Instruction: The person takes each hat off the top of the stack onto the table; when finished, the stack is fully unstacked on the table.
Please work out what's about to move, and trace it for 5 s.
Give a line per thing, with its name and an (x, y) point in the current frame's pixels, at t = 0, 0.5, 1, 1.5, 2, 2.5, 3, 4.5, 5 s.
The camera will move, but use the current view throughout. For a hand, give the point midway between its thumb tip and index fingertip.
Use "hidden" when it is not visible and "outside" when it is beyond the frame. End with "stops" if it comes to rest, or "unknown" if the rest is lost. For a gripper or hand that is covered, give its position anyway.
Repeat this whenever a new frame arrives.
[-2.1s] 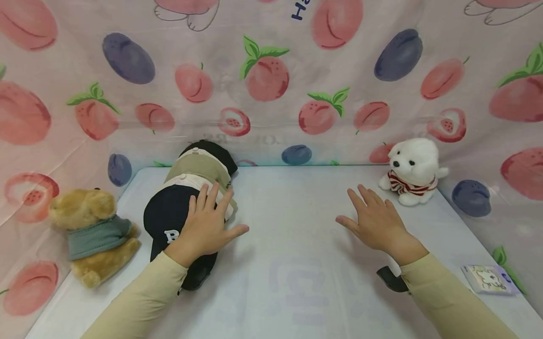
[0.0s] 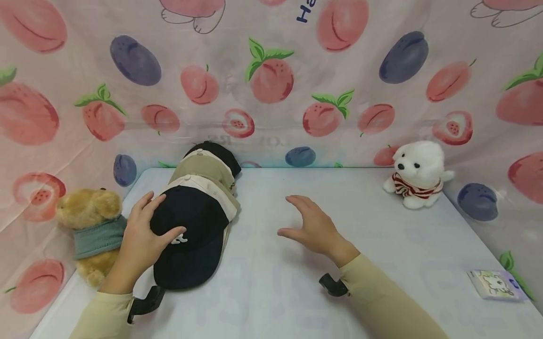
navy cap with white R: (188, 229) (188, 229) (188, 229) (187, 229) (187, 228) (185, 226) (192, 216) (278, 193) (300, 188)
left hand: (177, 212) (162, 213) (162, 222) (163, 226) (163, 225) (162, 221) (169, 210) (253, 182) (278, 179)
right hand: (284, 214) (254, 217) (227, 229) (218, 231) (216, 233) (215, 228) (222, 215) (300, 188) (321, 185)

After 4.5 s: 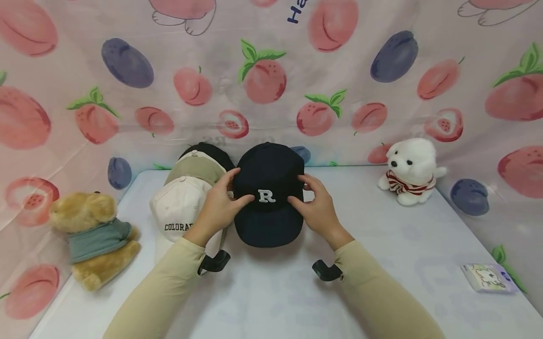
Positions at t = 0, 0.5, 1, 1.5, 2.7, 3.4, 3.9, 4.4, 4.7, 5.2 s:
navy cap with white R: (269, 191) (291, 187) (316, 182) (331, 179) (348, 179) stops
left hand: (248, 182) (272, 178) (297, 173) (313, 172) (329, 173) (337, 176) (331, 187) (335, 196) (338, 196) (328, 186)
right hand: (294, 187) (316, 184) (337, 180) (352, 176) (368, 176) (369, 174) (369, 177) stops

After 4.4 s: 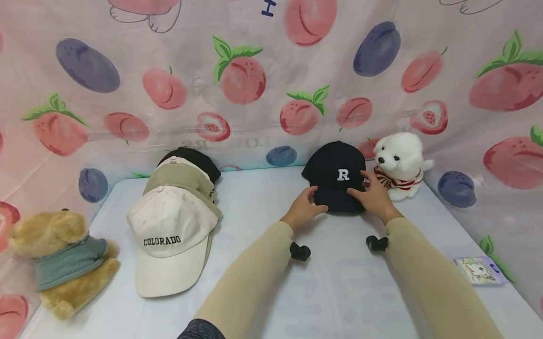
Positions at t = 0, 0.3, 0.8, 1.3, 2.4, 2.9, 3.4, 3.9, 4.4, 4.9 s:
left hand: (323, 196) (326, 196) (315, 187) (281, 187) (192, 212) (146, 222) (136, 225) (137, 230) (139, 234) (141, 234)
right hand: (356, 179) (357, 179) (357, 178) (342, 181) (277, 204) (251, 212) (231, 216) (216, 221) (207, 222) (206, 222)

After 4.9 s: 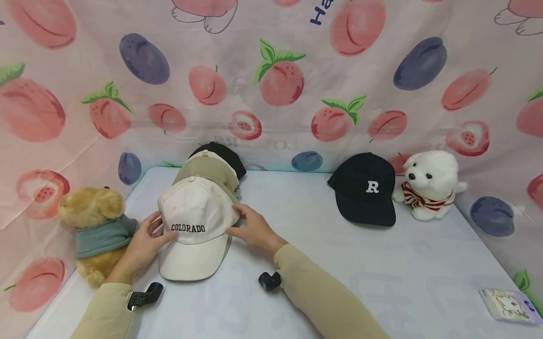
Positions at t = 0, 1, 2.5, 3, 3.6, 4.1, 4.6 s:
left hand: (170, 221) (169, 220) (171, 223) (172, 224) (171, 232) (172, 237) (173, 236)
right hand: (231, 217) (229, 216) (217, 202) (208, 202) (208, 199) (214, 195) (222, 189)

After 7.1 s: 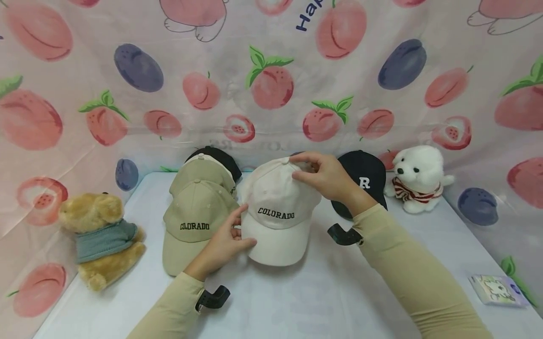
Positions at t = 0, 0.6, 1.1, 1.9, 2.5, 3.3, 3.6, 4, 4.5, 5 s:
white COLORADO cap: (279, 211) (289, 207) (297, 204) (302, 198) (301, 194) (298, 187) (298, 184) stops
left hand: (253, 222) (264, 219) (272, 218) (281, 212) (280, 206) (280, 200) stops
right hand: (293, 169) (302, 164) (308, 161) (315, 158) (314, 156) (308, 151) (307, 149) (306, 150) (310, 150) (315, 157)

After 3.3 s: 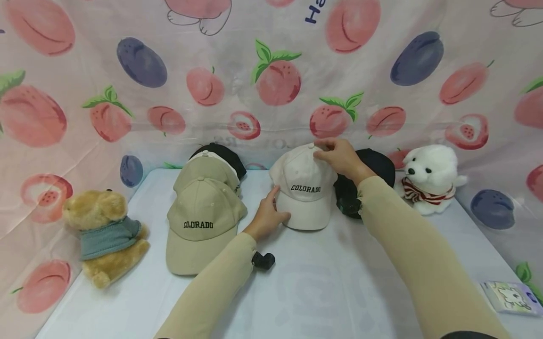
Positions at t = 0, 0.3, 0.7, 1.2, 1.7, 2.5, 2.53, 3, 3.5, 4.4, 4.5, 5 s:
left hand: (286, 199) (285, 198) (285, 198) (285, 198) (286, 198) (285, 202) (285, 202) (282, 197) (274, 197) (231, 202) (224, 203) (198, 207)
right hand: (315, 149) (314, 147) (313, 148) (317, 148) (322, 156) (334, 174) (334, 174) (337, 179) (334, 183) (304, 188) (300, 189) (279, 196)

